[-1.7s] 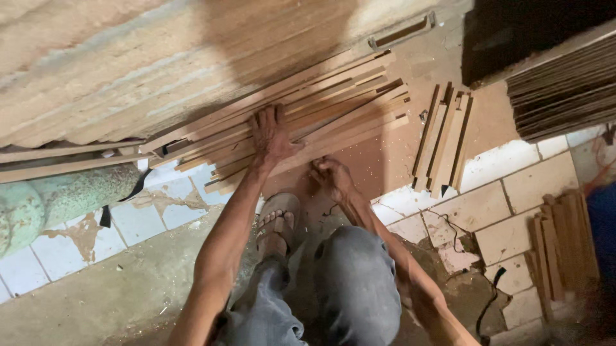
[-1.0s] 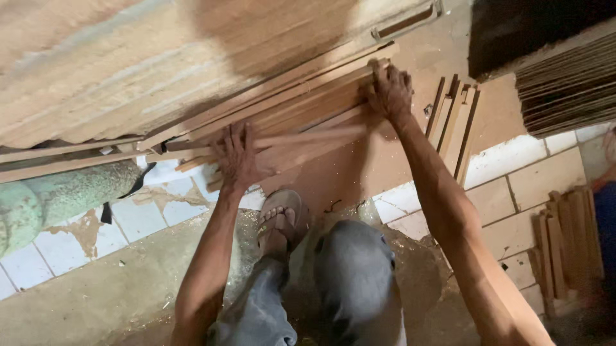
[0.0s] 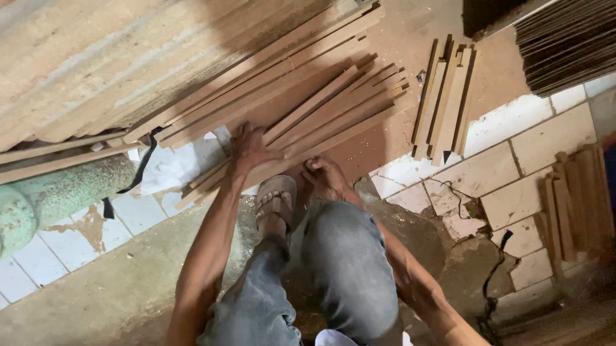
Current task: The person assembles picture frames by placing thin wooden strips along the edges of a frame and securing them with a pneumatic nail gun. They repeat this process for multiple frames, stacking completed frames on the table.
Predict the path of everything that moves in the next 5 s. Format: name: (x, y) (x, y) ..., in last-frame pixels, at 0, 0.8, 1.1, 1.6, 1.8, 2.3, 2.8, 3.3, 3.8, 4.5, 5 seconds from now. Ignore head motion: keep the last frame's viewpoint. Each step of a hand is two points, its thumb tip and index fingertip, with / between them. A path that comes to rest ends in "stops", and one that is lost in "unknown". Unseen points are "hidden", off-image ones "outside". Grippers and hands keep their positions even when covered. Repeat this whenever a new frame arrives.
bundle of long wooden strips: (294, 133) (298, 138) (313, 128) (423, 74) (422, 69) (416, 3) hidden hidden hidden outside outside
left hand: (295, 161)/(267, 125) (299, 178)/(278, 124) (309, 182)/(296, 120) (371, 138)/(346, 64) (378, 144)/(350, 45) (420, 121)/outside unknown
right hand: (306, 156)/(307, 150) (291, 145)/(287, 142) (309, 138)/(310, 138) (378, 113)/(378, 87) (365, 113)/(369, 78) (355, 75)/(363, 25) unknown

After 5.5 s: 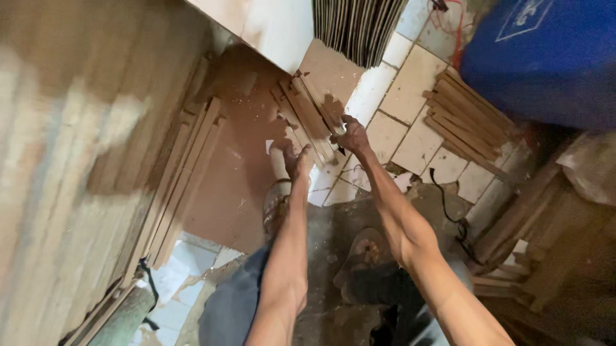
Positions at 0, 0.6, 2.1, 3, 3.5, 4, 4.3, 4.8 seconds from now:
bundle of short wooden strips: (310, 117) (305, 130) hidden outside outside outside outside outside
left hand: (312, 119)/(282, 116) (323, 105)/(311, 104) unknown
right hand: (313, 134)/(333, 100) (290, 141)/(307, 107) unknown

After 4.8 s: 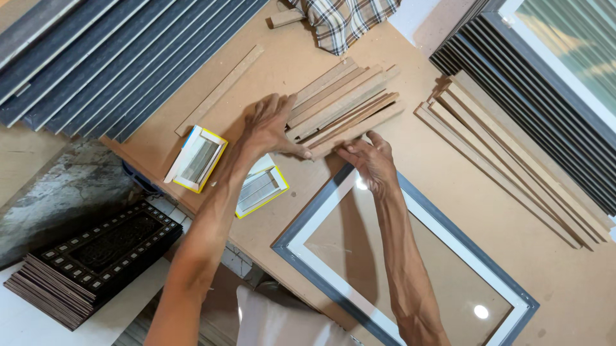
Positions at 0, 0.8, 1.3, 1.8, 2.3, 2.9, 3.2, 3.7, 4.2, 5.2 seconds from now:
yellow and white nail box: (258, 187) (258, 187) (249, 183) (273, 199) stops
grey and white picture frame: (404, 271) (404, 271) (404, 271) (400, 268) (399, 273) (387, 270) stops
long wooden strip: hidden hidden hidden (481, 174) (481, 174) (475, 175) (453, 190) (423, 233) (427, 231) (419, 230)
left hand: (307, 152)/(292, 91) (233, 117)/(222, 99) (266, 188)/(280, 177) (375, 190)/(383, 177) (404, 202)/(407, 189) (485, 179)/(494, 169) (458, 195)/(463, 192) (421, 238)/(439, 240) (430, 240)/(440, 237) (463, 266)/(468, 269)
right hand: (350, 146)/(359, 128) (450, 229)/(451, 217) outside outside outside outside outside outside outside outside

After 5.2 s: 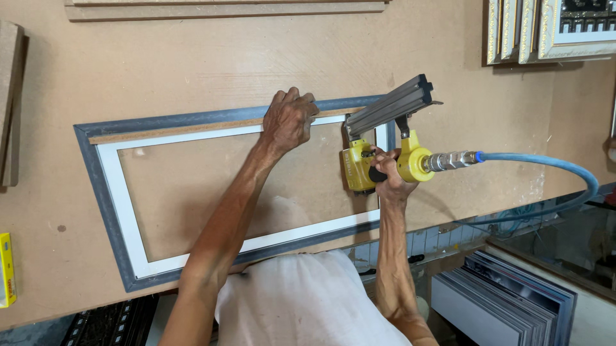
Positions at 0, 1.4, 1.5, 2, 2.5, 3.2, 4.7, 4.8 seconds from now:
yellow and white nail box: (6, 269) (6, 269) (6, 269) hidden hidden outside (5, 239) (5, 239)
yellow pneumatic nail gun: (385, 142) (393, 242) (418, 236) (458, 225) (411, 180) (317, 182) (307, 253) (306, 260)
long wooden strip: (236, 124) (250, 120) stops
strip of metal nails: hidden hidden hidden hidden hidden hidden (227, 182) (270, 179)
left hand: (308, 116)/(314, 113) (357, 180)/(360, 172) (355, 164)/(361, 168) (368, 147)/(372, 147) (316, 127)/(324, 127) (35, 224)/(29, 220) (226, 183)/(219, 174) (269, 179)/(268, 172)
right hand: (387, 158)/(392, 155) (369, 221)/(380, 222) (374, 220)/(387, 221) (405, 220)/(415, 223) (372, 182)/(378, 181) (326, 176)/(339, 167) (314, 236)/(317, 233) (309, 244)/(314, 241)

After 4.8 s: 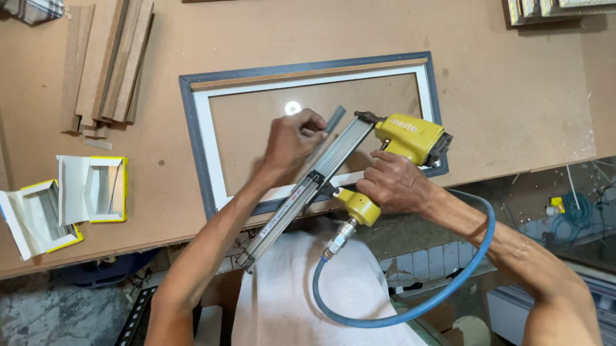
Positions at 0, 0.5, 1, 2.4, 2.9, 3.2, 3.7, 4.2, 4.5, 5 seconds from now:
grey and white picture frame: (314, 135) (314, 135) (314, 135) (314, 135) (304, 128) (298, 131) (299, 139) (307, 134) (305, 138) (316, 135)
yellow pneumatic nail gun: (377, 161) (376, 176) (375, 173) (486, 146) (439, 105) (434, 102) (429, 107) (372, 105) (377, 107) (331, 114)
long wooden strip: (310, 73) (310, 73) (310, 73) (299, 90) (296, 98) (290, 102) (293, 99) (307, 87) (306, 89) (310, 81)
strip of metal nails: (324, 134) (346, 154) hidden hidden hidden hidden hidden hidden hidden hidden
left hand: (323, 134)/(322, 126) (344, 149)/(345, 145) (342, 155)/(342, 150) (371, 81)/(374, 74) (372, 88)/(375, 83) (373, 89)/(377, 84) (370, 87)/(373, 88) (313, 91)/(313, 91) (315, 95)/(316, 92) (264, 95)/(276, 88)
right hand: (365, 193)/(371, 187) (366, 202)/(368, 196) (364, 201)/(367, 195) (483, 154)/(490, 154) (440, 124)/(445, 118) (436, 120)/(439, 115) (430, 126)/(435, 120) (374, 120)/(376, 116) (377, 124)/(381, 119) (334, 136)/(338, 127)

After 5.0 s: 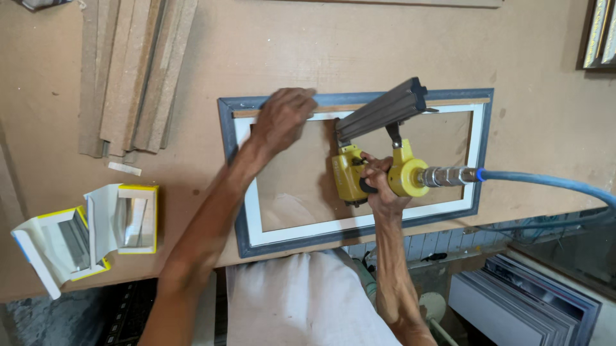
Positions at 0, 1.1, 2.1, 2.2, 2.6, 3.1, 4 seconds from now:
grey and white picture frame: (358, 170) (352, 155) stops
yellow pneumatic nail gun: (377, 149) (384, 161) (363, 139) (364, 139) (365, 137) (352, 123) (293, 105)
short wooden strip: hidden hidden (159, 110) (175, 128) (231, 160) (235, 160) (244, 162)
short wooden strip: hidden hidden (179, 83) (181, 105) (189, 115) stops
left hand: (303, 107)/(318, 102) (263, 99)/(254, 84) (158, 137)/(145, 124) (180, 155)/(169, 145) (237, 171)/(229, 163) (241, 160)/(229, 151) (251, 163)/(240, 156)
right hand: (376, 172)/(383, 166) (382, 175)/(388, 171) (363, 151)/(369, 149) (362, 153)/(369, 151) (367, 151)/(374, 147) (366, 142)/(369, 135) (319, 123)/(325, 124)

